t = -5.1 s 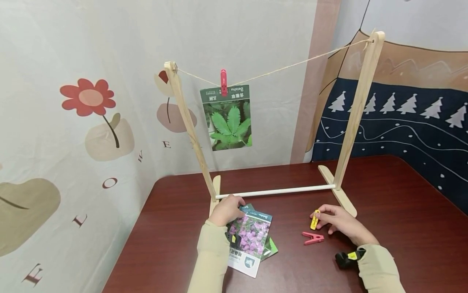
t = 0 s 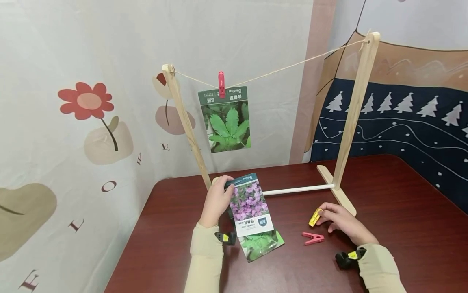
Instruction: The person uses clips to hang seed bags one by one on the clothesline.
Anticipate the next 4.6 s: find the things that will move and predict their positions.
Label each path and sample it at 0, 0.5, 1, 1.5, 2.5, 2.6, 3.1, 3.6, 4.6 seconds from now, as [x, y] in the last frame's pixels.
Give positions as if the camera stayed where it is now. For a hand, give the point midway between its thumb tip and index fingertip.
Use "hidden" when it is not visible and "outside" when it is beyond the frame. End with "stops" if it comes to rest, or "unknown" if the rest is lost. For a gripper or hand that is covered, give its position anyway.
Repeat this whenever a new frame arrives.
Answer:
purple flower seed packet: [249, 205] [248, 198] [248, 196] [251, 199] [252, 199] [253, 196] [253, 200] [253, 201] [255, 183]
green leaf seed packet: [258, 240] [263, 231] [263, 227] stops

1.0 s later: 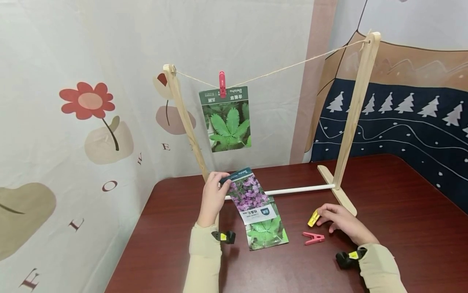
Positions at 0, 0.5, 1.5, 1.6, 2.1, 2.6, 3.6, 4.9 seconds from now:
purple flower seed packet: [249, 196] [252, 199] [253, 199] [253, 196] [254, 200] [253, 201] [255, 183] [255, 180]

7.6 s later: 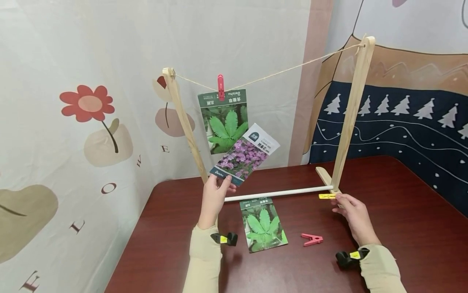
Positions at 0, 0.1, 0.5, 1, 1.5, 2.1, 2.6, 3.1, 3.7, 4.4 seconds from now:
purple flower seed packet: [245, 155] [245, 156] [249, 154] [262, 153] [272, 150] [272, 139] [271, 134] [274, 128] [271, 123] [270, 123]
yellow clothespin: [327, 196] [328, 195] [327, 192] [327, 187] [335, 175] [337, 161] [333, 140] [326, 124] [315, 99] [312, 78]
left hand: [224, 176] [224, 176] [229, 175] [243, 175] [255, 174] [260, 167] [264, 165] [269, 159] [268, 154] [267, 154]
right hand: [329, 197] [330, 197] [329, 195] [332, 186] [338, 175] [341, 159] [337, 137] [328, 120] [319, 96] [317, 73]

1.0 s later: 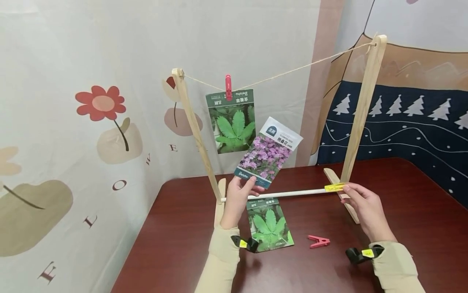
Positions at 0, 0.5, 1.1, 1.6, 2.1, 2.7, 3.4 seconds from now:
purple flower seed packet: [268, 153] [278, 150] [279, 139] [278, 134] [281, 128] [278, 123] [277, 123]
yellow clothespin: [335, 188] [343, 176] [346, 162] [341, 140] [334, 124] [323, 99] [320, 77]
left hand: [250, 174] [261, 174] [266, 167] [270, 165] [275, 159] [275, 154] [274, 154]
right hand: [340, 187] [346, 176] [350, 160] [346, 137] [336, 121] [327, 96] [325, 73]

